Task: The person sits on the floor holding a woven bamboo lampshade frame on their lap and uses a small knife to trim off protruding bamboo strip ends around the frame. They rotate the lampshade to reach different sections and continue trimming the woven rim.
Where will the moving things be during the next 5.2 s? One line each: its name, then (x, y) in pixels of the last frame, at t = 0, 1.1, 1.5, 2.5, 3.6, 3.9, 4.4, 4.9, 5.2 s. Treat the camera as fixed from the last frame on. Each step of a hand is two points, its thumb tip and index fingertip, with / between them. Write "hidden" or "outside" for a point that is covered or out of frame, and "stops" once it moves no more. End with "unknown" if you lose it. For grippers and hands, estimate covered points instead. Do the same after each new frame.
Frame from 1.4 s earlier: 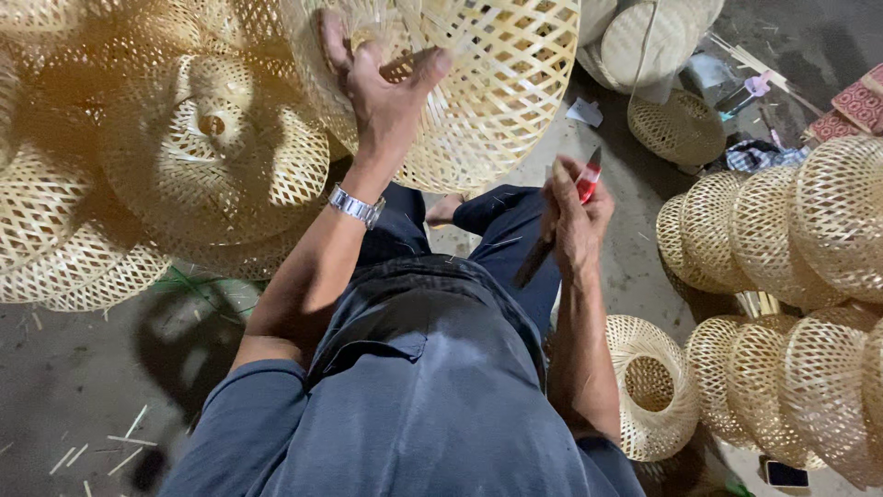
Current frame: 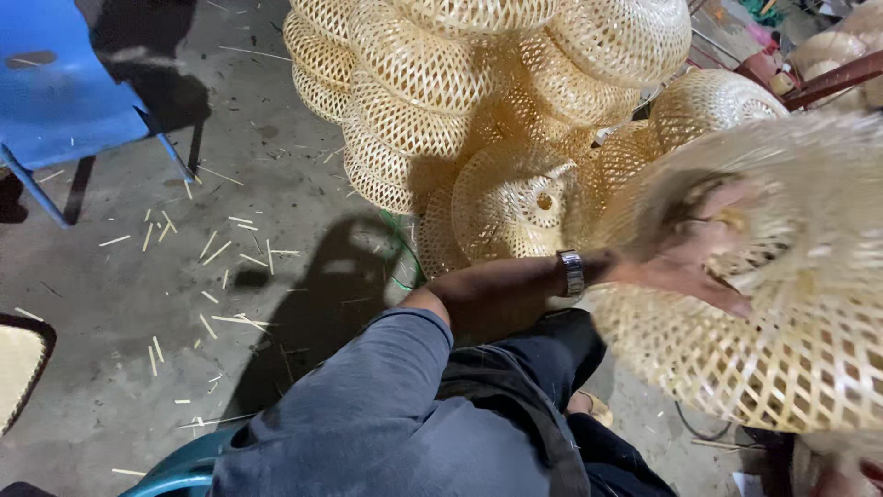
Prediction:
woven bamboo lampshade: (752, 269) (757, 288) (747, 298) (741, 308) (742, 386) (751, 392) (751, 368) (752, 368) (748, 361)
small knife with red band: hidden (641, 483) (622, 477) outside outside outside outside outside outside
left hand: (743, 317)/(748, 237) (822, 327)/(749, 285) (840, 318)/(768, 237) (776, 333)/(732, 253) (738, 402)/(717, 325) (748, 391)/(747, 324) (728, 387)/(731, 322) (737, 418)/(718, 336) (715, 416)/(706, 336)
right hand: (764, 434)/(800, 424) (666, 452)/(645, 424) (646, 450)/(622, 427) outside/(643, 478) outside outside outside outside outside

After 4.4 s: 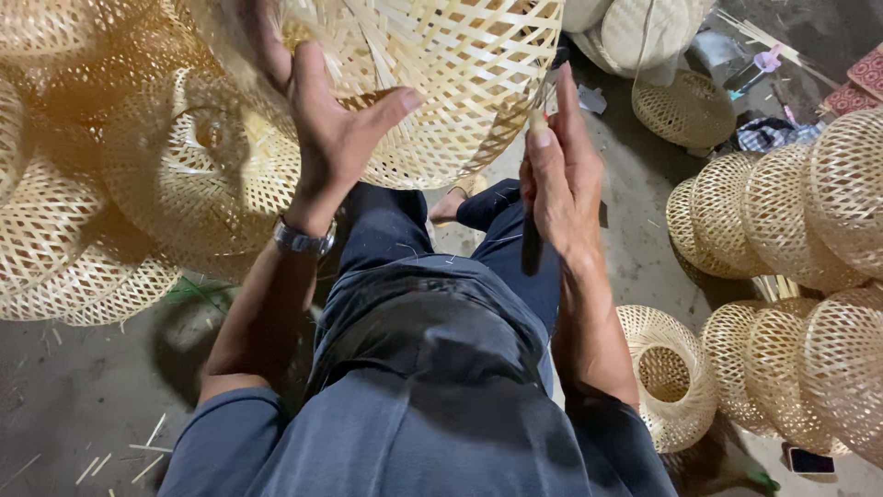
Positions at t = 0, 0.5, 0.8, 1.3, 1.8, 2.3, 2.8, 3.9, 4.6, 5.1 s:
woven bamboo lampshade: (393, 62) (386, 64) (386, 61) (392, 81) (415, 94) (433, 94) (443, 58) (461, 53) (442, 33) (417, 39)
small knife with red band: (535, 200) (530, 213) (550, 205) (581, 194) (564, 131) hidden hidden (563, 176) (531, 231) (551, 207)
left hand: (405, 94)/(339, 49) (425, 109)/(344, 73) (425, 124)/(347, 81) (407, 101)/(346, 68) (405, 102)/(340, 36) (414, 85)/(381, 45) (441, 74)/(386, 7) (428, 50)/outside outside (416, 22)/(357, 9)
right hand: (540, 127)/(564, 69) (535, 105)/(557, 54) (523, 110)/(540, 69) (595, 112)/(620, 58) (548, 146)/(569, 51) (550, 148)/(540, 97) (563, 106)/(579, 60) (554, 121)/(546, 88) (535, 169)/(511, 169) (550, 154)/(536, 150)

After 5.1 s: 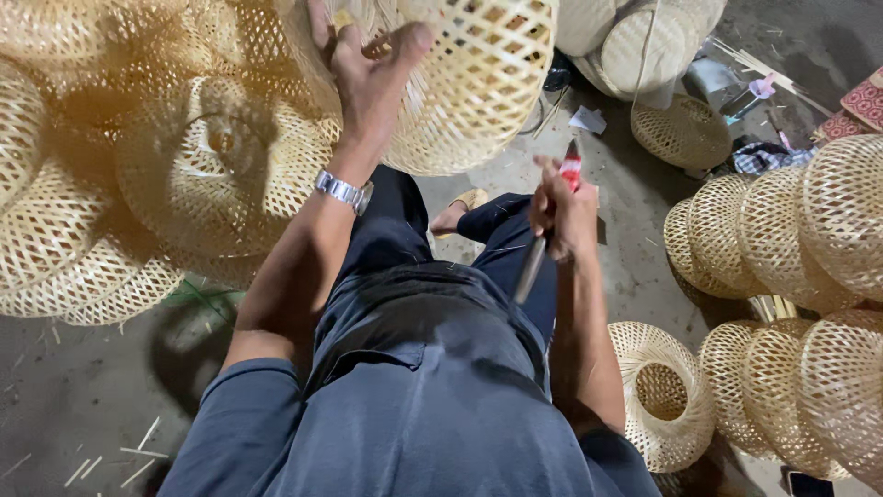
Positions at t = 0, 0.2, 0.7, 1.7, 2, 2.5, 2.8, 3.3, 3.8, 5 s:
woven bamboo lampshade: (425, 55) (430, 43) (424, 37) (411, 42) (396, 38) (393, 40) (395, 42) (394, 46) (388, 54) (458, 69)
small knife with red band: (550, 218) (578, 173) hidden hidden hidden (545, 137) (549, 138) (592, 156) (630, 171) (593, 159)
left hand: (424, 39)/(369, 26) (452, 55)/(388, 25) (453, 65)/(382, 36) (461, 92)/(377, 30) (477, 94)/(377, 22) (468, 92)/(377, 24) (478, 94)/(392, 44) (477, 95)/(381, 37) (471, 94)/(377, 34) (449, 29)/outside
right hand: (549, 166)/(537, 163) (580, 113)/(574, 98) (580, 127)/(592, 82) (565, 113)/(588, 67) (543, 143)/(550, 100) (535, 123)/(601, 64) (531, 112)/(594, 53) (513, 113)/(535, 64) (697, 88)/(724, 45) (564, 133)/(584, 98)

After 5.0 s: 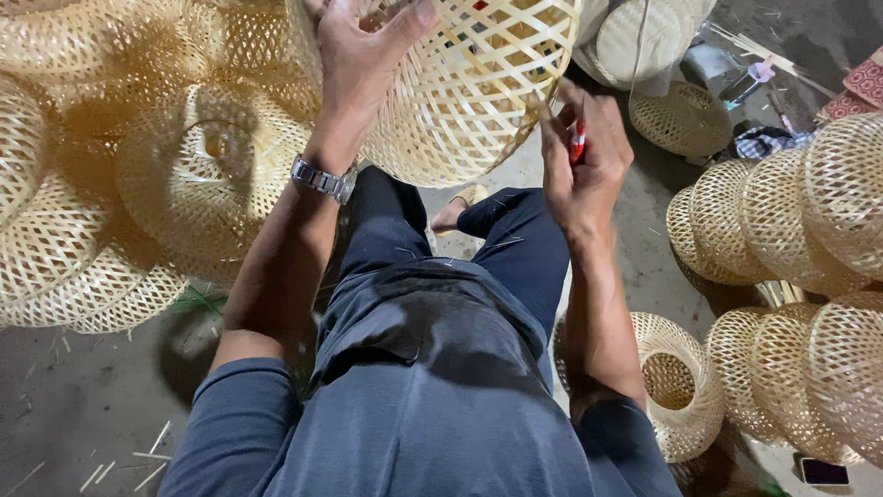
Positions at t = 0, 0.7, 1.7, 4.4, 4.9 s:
woven bamboo lampshade: (439, 62) (441, 62) (431, 20) (178, 123) hidden
small knife with red band: (577, 146) (561, 138) (541, 177) (502, 243) (619, 328)
left hand: (426, 22)/outside (422, 25)/outside (450, 39)/outside (231, 86)/(189, 91) (364, 161)/(338, 153)
right hand: (547, 121)/(565, 85) (532, 128)/(550, 90) (542, 112)/(534, 136) (494, 201)/(477, 203) (634, 298)/(627, 297)

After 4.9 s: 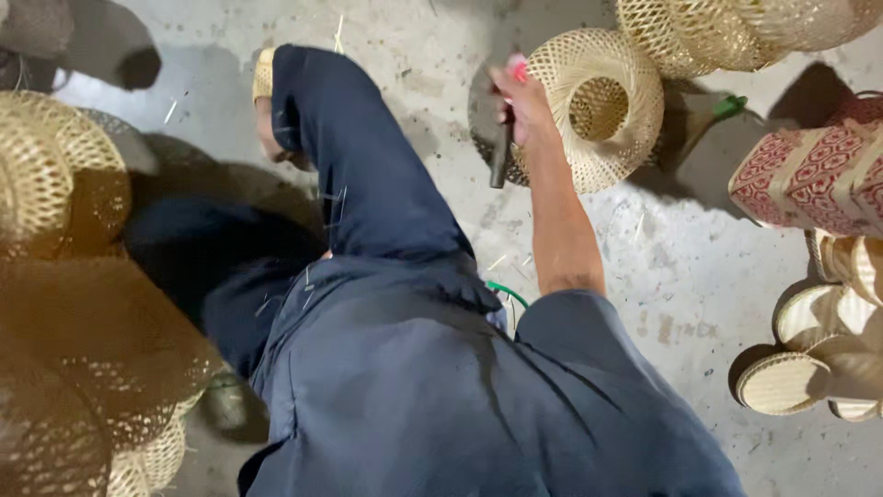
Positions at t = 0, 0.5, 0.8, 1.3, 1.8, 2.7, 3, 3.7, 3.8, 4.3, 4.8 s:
woven bamboo lampshade: (590, 110) (587, 99) (554, 117) outside (30, 38) (85, 182) (136, 196) (59, 327) (14, 425) outside (14, 414)
small knife with red band: (508, 117) (562, 144) (545, 149) outside (279, 59) (348, 111) (355, 112) (300, 172) (288, 185) (230, 252) hidden
left hand: (82, 255)/(48, 272) (205, 233)/(182, 241) (224, 225)/(202, 227) (217, 65)/outside outside outside (94, 293)/(11, 307) (65, 182)/(96, 151) (17, 278)/(36, 222) (26, 305)/(88, 247) (30, 254)/(27, 200)
right hand: (500, 70)/(494, 70) (544, 110)/(558, 111) (516, 115)/(537, 121) outside (190, 73)/outside (276, 68)/(307, 71) (296, 98)/(297, 71) (310, 165)/(281, 75) (277, 202)/(245, 122) (208, 245)/(117, 204) (210, 188)/(143, 148)

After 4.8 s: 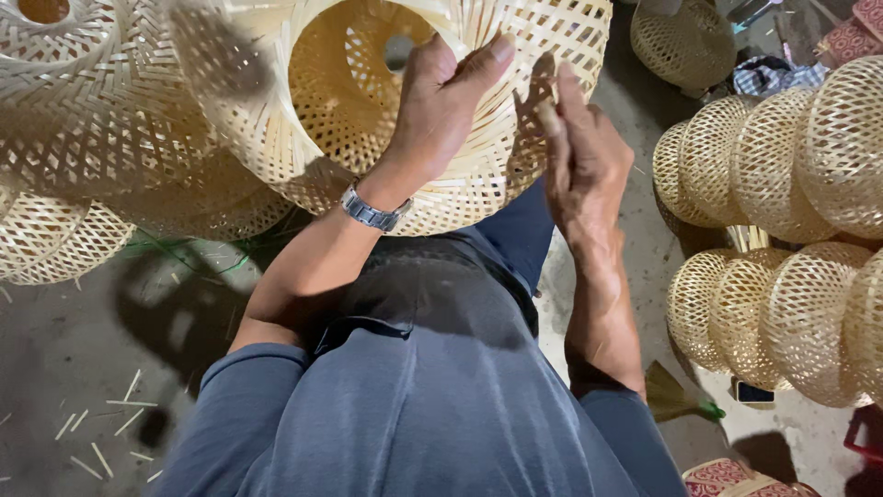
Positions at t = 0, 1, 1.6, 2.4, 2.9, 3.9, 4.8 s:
woven bamboo lampshade: (386, 86) (399, 67) (377, 73) (375, 74) (380, 94) (339, 99) (363, 90)
small knife with red band: hidden hidden (530, 137) (572, 222) (536, 171) (474, 127) (522, 200)
left hand: (507, 47)/(519, 35) (470, 20)/(481, 3) (501, 38)/(485, 101) (417, 45)/(436, 29) (347, 29)/(393, 5) (428, 59)/(421, 33) (419, 61)/(414, 41)
right hand: (542, 112)/(559, 69) (675, 102)/(733, 68) (514, 128)/(582, 66) (598, 112)/(611, 72) (494, 136)/(522, 89) (454, 133)/(473, 59) (627, 73)/(625, 54)

